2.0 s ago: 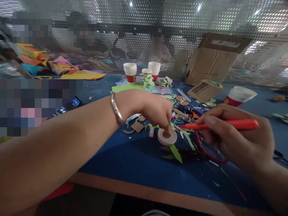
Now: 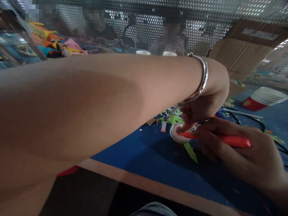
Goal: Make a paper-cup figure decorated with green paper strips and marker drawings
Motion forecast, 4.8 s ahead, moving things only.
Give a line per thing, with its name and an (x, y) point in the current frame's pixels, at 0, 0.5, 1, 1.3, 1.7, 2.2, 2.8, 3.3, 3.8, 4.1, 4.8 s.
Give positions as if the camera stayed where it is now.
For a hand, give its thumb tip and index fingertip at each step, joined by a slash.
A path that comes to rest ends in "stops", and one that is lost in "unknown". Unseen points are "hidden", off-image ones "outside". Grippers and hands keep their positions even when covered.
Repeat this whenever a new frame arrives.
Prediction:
orange-red marker: (215, 139) (221, 137) (226, 123) (213, 120) (209, 120) (224, 118) (239, 120) (237, 120) (235, 121) (236, 122) (221, 126)
right hand: (198, 131)/(197, 139) (208, 130)/(203, 138) (215, 114)/(209, 125) (203, 113)/(200, 125) (200, 113)/(199, 125) (212, 109)/(209, 123) (223, 112)/(216, 121) (224, 111)/(220, 122) (220, 112)/(216, 124) (220, 113)/(218, 126) (207, 119)/(215, 137)

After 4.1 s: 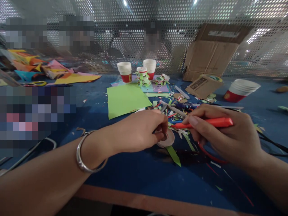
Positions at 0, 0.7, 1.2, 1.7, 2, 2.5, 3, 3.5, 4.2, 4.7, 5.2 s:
orange-red marker: (202, 124) (192, 129) (193, 130) (185, 121) (186, 122) (183, 123) (186, 125) (181, 125) (187, 126) (183, 126) (191, 120)
left hand: (162, 134)/(164, 135) (162, 133)/(163, 134) (162, 133)/(165, 133) (162, 132)/(166, 121) (166, 151)/(165, 125) (165, 141)/(164, 126) (164, 143)/(165, 123) (164, 138)/(167, 122) (165, 140)/(166, 120) (167, 136)/(171, 117) (162, 131)/(166, 116)
right hand: (189, 117)/(190, 129) (180, 123)/(190, 139) (179, 123)/(190, 138) (170, 118)/(183, 130) (170, 120)/(180, 131) (169, 119)/(179, 130) (173, 120)/(179, 130) (168, 122)/(171, 130) (173, 125)/(171, 128) (170, 124)/(171, 132) (177, 114)/(180, 128)

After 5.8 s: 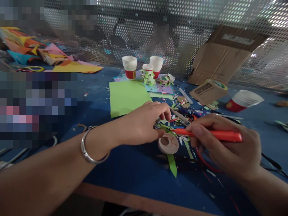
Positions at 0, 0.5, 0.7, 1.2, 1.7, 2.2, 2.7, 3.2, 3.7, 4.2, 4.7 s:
orange-red marker: (207, 134) (185, 136) (183, 137) (194, 139) (187, 138) (194, 138) (188, 143) (196, 138) (202, 134) (212, 131) (197, 143)
small brown cardboard disc: (165, 141) (165, 141) (164, 141) (171, 147) (171, 147) (171, 147) (171, 147) (171, 147) (171, 147) (167, 139) (167, 138)
left hand: (168, 134)/(168, 122) (173, 155)/(176, 107) (174, 154)/(175, 104) (173, 153)/(176, 102) (173, 150)/(177, 108) (173, 150)/(178, 107) (174, 153)/(179, 109) (173, 150)/(180, 110) (176, 152)/(179, 112) (173, 138)/(176, 108) (171, 148)/(178, 112)
right hand: (191, 125)/(191, 135) (177, 143)/(164, 139) (176, 144)/(163, 140) (183, 134)/(175, 138) (177, 136)/(173, 139) (184, 133)/(181, 141) (177, 141)/(174, 148) (185, 134)/(181, 142) (192, 126)/(186, 135) (201, 120)/(195, 130) (183, 137)/(187, 151)

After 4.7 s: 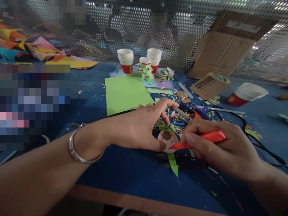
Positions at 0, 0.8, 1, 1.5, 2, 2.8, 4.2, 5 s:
orange-red marker: (199, 141) (200, 136) (201, 138) (198, 138) (205, 134) (226, 125) (226, 128) (226, 129)
small brown cardboard disc: (166, 136) (166, 136) (166, 136) (166, 136) (166, 136) (168, 137) (166, 136) (172, 127)
left hand: (170, 146)/(178, 107) (174, 152)/(185, 113) (173, 154)/(183, 113) (174, 152)/(185, 116) (172, 151)/(186, 115) (167, 143)/(169, 140) (166, 137)/(167, 138) (174, 121)/(170, 122)
right hand: (184, 135)/(188, 150) (186, 127)/(190, 143) (188, 129)/(195, 146) (184, 131)/(189, 145) (190, 127)/(194, 143) (215, 112)/(211, 129) (214, 116)/(213, 133) (212, 117)/(213, 131)

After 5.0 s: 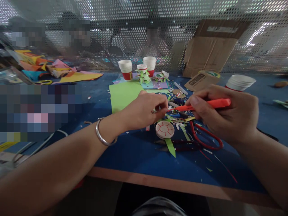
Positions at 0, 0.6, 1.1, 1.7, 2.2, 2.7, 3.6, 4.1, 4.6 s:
orange-red marker: (202, 106) (185, 97) (185, 98) (186, 98) (188, 96) (187, 97) (188, 99) (191, 94) (184, 100)
small brown cardboard disc: (165, 114) (168, 104) (170, 104) (168, 103) (173, 102) stops
left hand: (167, 110)/(165, 113) (170, 105)/(167, 104) (171, 106)/(168, 101) (170, 105)/(168, 102) (177, 108)/(169, 106) (171, 109)/(171, 109) (176, 107)/(175, 109) (170, 102)/(171, 106) (177, 104)/(175, 110)
right hand: (191, 98)/(194, 110) (176, 104)/(173, 98) (175, 106)/(172, 99) (178, 107)/(173, 99) (178, 106)/(175, 94) (178, 105)/(175, 96) (182, 106)/(176, 99) (181, 102)/(179, 96) (179, 105)/(172, 99)

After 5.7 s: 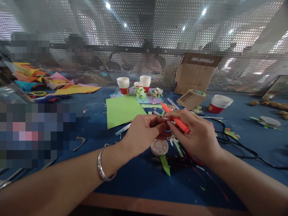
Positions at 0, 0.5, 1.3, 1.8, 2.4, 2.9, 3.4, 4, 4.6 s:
orange-red marker: (175, 118) (178, 117) (181, 112) (179, 115) (183, 114) (184, 124) (183, 127) (180, 131) (182, 135)
paper-cup figure with green strips: (159, 147) (159, 147) (159, 147) (159, 147) (160, 144) (156, 134) (157, 135) (159, 137) (159, 136)
left hand: (171, 125)/(170, 125) (168, 127)/(168, 129) (148, 123)/(145, 127) (138, 132)/(131, 137) (164, 158)/(159, 139) (154, 144)/(161, 133) (156, 144)/(163, 129) (160, 147)/(164, 134) (162, 146)/(165, 131)
right hand: (172, 122)/(166, 118) (173, 120)/(169, 117) (176, 117)/(174, 114) (177, 119)/(171, 115) (176, 115)/(173, 115) (178, 122)/(175, 127) (177, 126)/(176, 129) (174, 131)/(171, 132) (175, 134)/(173, 138)

